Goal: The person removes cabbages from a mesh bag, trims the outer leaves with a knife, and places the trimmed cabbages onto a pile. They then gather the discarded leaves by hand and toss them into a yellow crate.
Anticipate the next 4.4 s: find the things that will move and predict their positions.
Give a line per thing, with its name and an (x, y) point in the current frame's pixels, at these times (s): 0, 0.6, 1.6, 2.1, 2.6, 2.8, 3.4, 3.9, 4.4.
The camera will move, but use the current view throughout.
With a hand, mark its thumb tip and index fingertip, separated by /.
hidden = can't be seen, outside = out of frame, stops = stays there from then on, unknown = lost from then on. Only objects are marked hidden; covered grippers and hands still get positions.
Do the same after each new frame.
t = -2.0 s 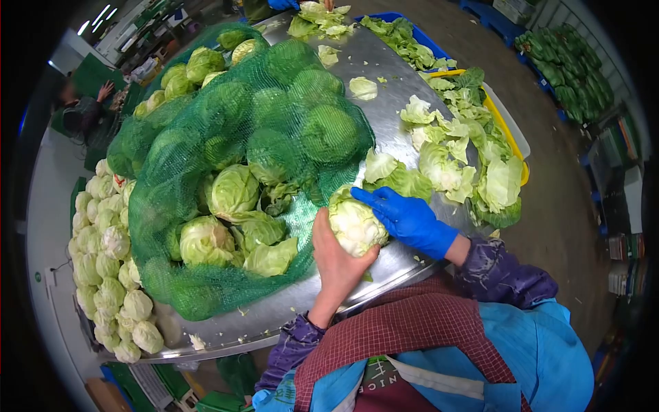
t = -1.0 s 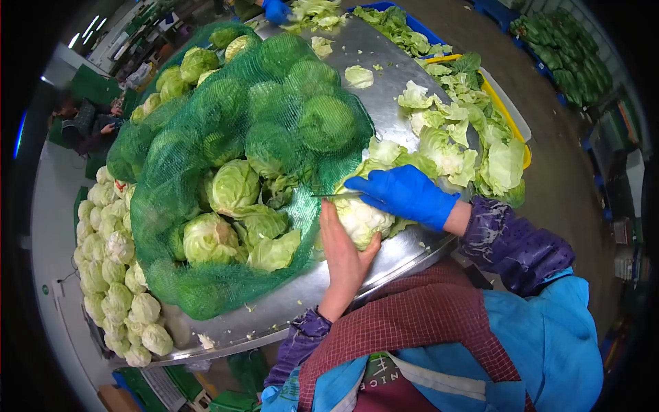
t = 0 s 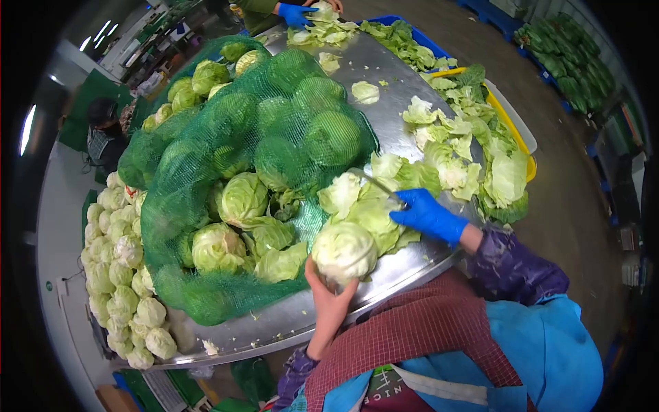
pale green cabbage: (344, 253) (350, 247) (349, 262) (339, 266) (328, 267) (323, 265) (324, 268) (295, 291) (182, 342)
curved knife: (379, 186) hidden (338, 190) (334, 169) (352, 158) (358, 153) (337, 182) (347, 190) (333, 225)
bunch of loose cabbage leaves: (381, 198) (381, 198) (381, 198) (381, 198) (387, 210) stops
left hand: (356, 277)/(312, 255) (373, 270)/(319, 235) (372, 285)/(324, 253) (348, 280)/(311, 253) (308, 280)/(299, 255) (280, 278)/(302, 253) (277, 282)/(302, 253) (263, 304)/(284, 263) (182, 364)/(178, 335)
right hand: (390, 218)/(388, 207) (389, 235)/(366, 214) (349, 222)/(350, 203) (350, 219)/(352, 178) (403, 199)/(391, 180) (385, 199)/(375, 160) (352, 221)/(348, 202) (374, 219)/(365, 215) (358, 250)/(343, 233)

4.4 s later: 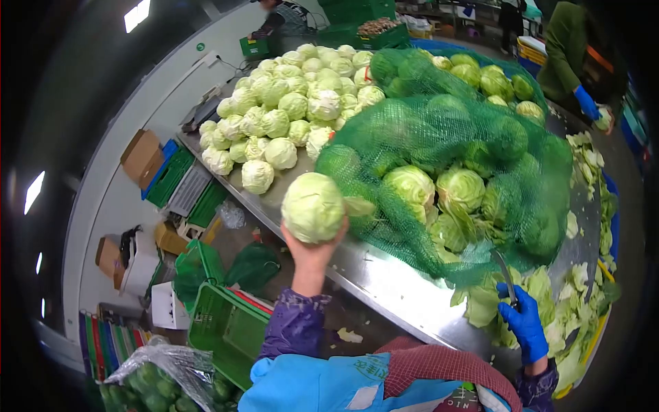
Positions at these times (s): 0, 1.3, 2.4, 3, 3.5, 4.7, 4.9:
pale green cabbage: (313, 207) (297, 176) stops
pale green cabbage: (540, 229) (543, 227) (463, 194) (501, 303) (512, 298) (506, 298) (500, 294)
curved knife: (507, 279) (575, 287) hidden (519, 293) (508, 301) (517, 299) (532, 301)
left hand: (285, 215)/(311, 197) (526, 235)/(533, 225) (452, 176)/(447, 172) (489, 319)/(492, 276) (501, 317)/(507, 270) (496, 317)/(498, 270) (494, 303)/(491, 264)
right hand: (501, 308)/(502, 289) (561, 303)/(562, 296) (548, 375)/(570, 369) (506, 319)/(518, 299) (511, 329)/(515, 317) (517, 326)/(519, 306) (524, 321)/(534, 301)

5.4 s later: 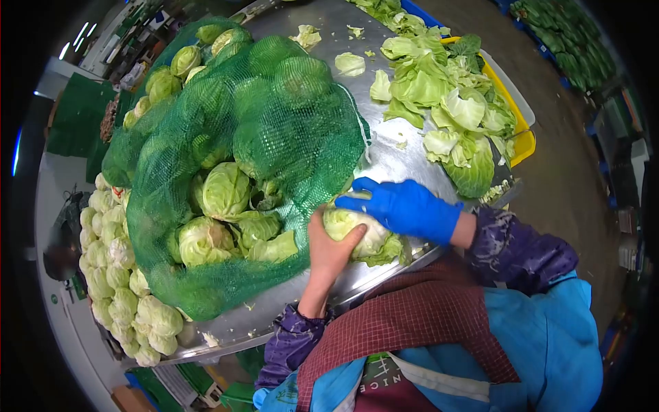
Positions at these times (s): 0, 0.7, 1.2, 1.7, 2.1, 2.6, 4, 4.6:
curved knife: (345, 193) (363, 175) (375, 163) (362, 171) (351, 177) hidden (386, 175) (382, 194)
left hand: (363, 230)/(328, 207) (366, 226)/(324, 211) (330, 244)/(296, 227) (374, 244)/(322, 218) (372, 244)/(327, 205) (370, 241)/(321, 210) (378, 243)/(340, 210) (373, 244)/(332, 215)
right hand: (376, 208)/(342, 194) (388, 216)/(370, 189) (384, 194)/(383, 163) (382, 222)/(371, 196) (377, 187)/(362, 174) (393, 207)/(377, 185) (389, 203)/(388, 187) (384, 222)/(384, 196)

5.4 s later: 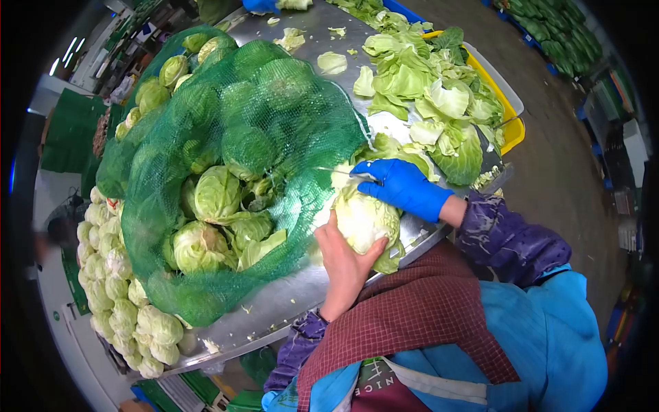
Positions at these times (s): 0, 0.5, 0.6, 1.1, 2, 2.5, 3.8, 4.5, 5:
pale green cabbage: (367, 219) (361, 231) (363, 227) (365, 238) (366, 243) (336, 235) (336, 227) (356, 193) (356, 212)
curved knife: (345, 173) (369, 188) (375, 192) (385, 179) (371, 217) (362, 242) hidden hidden (367, 147)
left hand: (381, 238)/(332, 210) (380, 249)/(330, 229) (382, 247)/(329, 226) (381, 259)/(343, 227) (382, 265)/(324, 220) (345, 250)/(305, 226) (333, 228)/(297, 219) (381, 212)/(329, 178) (380, 234)/(327, 205)
right hand: (359, 189)/(352, 170) (375, 221)/(382, 191) (382, 230)/(386, 205) (385, 189)/(388, 179) (342, 228)/(342, 197) (389, 243)/(388, 232) (364, 223)/(357, 189) (391, 213)/(366, 180) (371, 175)/(372, 144)

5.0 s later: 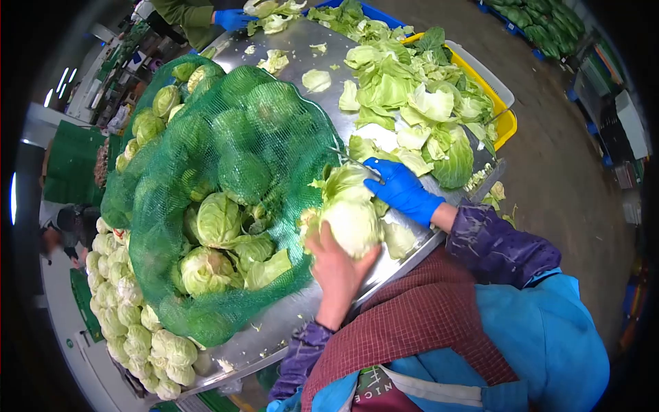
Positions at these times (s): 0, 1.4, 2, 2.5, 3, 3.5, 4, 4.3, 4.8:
pale green cabbage: (350, 227) (341, 230) (317, 243) (327, 265) (325, 271) (321, 266) (337, 267) (334, 270) (312, 270)
curved knife: (355, 162) (367, 206) (348, 182) (333, 188) (315, 195) (346, 109) (334, 159) (327, 190) (316, 237)
left hand: (376, 245)/(322, 222) (364, 250)/(314, 233) (336, 261)/(294, 233) (318, 278)/(300, 240) (290, 274)/(314, 251) (273, 273)/(300, 246) (293, 262)/(328, 246) (289, 266)/(323, 247) (285, 280)/(303, 254)
right hand: (361, 189)/(359, 159) (370, 235)/(373, 210) (357, 219)/(352, 196) (341, 215)/(316, 165) (328, 235)/(317, 196) (327, 173)/(322, 136) (338, 263)/(314, 252) (344, 221)/(327, 166) (331, 289)/(305, 233)

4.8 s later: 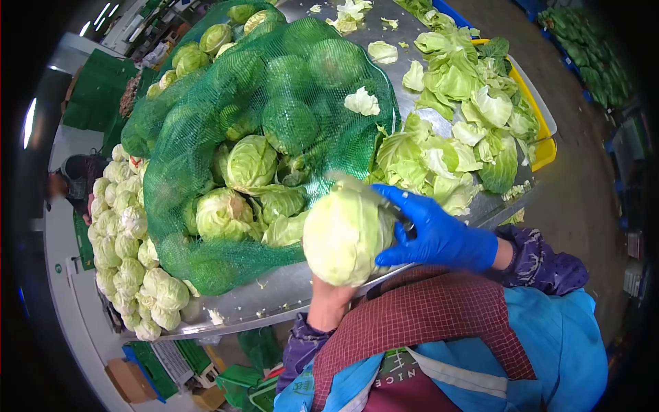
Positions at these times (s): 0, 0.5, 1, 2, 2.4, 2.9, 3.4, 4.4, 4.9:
pale green cabbage: (347, 236) (350, 227) (352, 230) (364, 234) (358, 234) (354, 238) (346, 241) (326, 255) (293, 250)
curved knife: (377, 200) (354, 215) (395, 168) (382, 169) (358, 225) (385, 182) (408, 142) (395, 158) (386, 169)
left hand: (318, 240)/(339, 217) (323, 242)/(326, 214) (344, 248)/(319, 214) (380, 258)/(336, 215) (378, 255)/(335, 214) (359, 261)/(322, 217) (340, 261)/(311, 222) (285, 275)/(304, 231) (269, 265)/(298, 227)
right hand: (378, 258)/(365, 192) (379, 247)/(375, 203) (394, 218)/(393, 196) (401, 209)/(395, 186) (393, 228)/(391, 213) (413, 188)/(416, 176) (406, 182)/(406, 174) (385, 285)/(385, 275) (392, 230)/(390, 201)

